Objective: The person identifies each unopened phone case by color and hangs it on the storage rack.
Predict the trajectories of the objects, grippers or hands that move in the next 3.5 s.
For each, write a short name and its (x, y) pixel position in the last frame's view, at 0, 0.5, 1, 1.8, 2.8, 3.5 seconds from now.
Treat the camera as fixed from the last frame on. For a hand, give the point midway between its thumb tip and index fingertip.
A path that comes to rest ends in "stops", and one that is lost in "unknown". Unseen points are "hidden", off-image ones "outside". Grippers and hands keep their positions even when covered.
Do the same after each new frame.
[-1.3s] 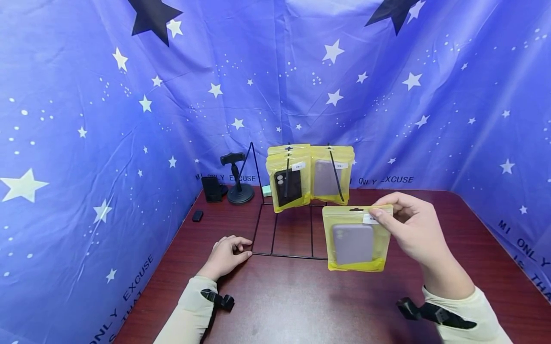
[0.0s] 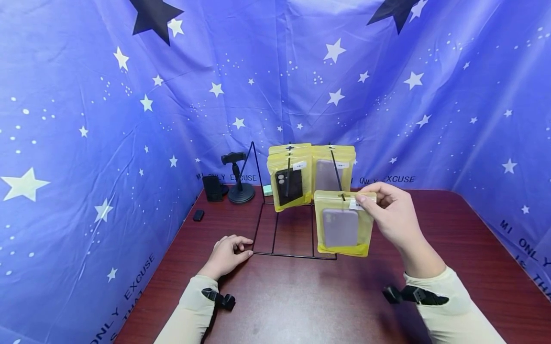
purple phone case in yellow pouch: (343, 224) (340, 215) (338, 206) (334, 190) (329, 183) (329, 183)
right hand: (363, 196) (359, 188) (356, 179) (352, 162) (349, 156) (352, 157)

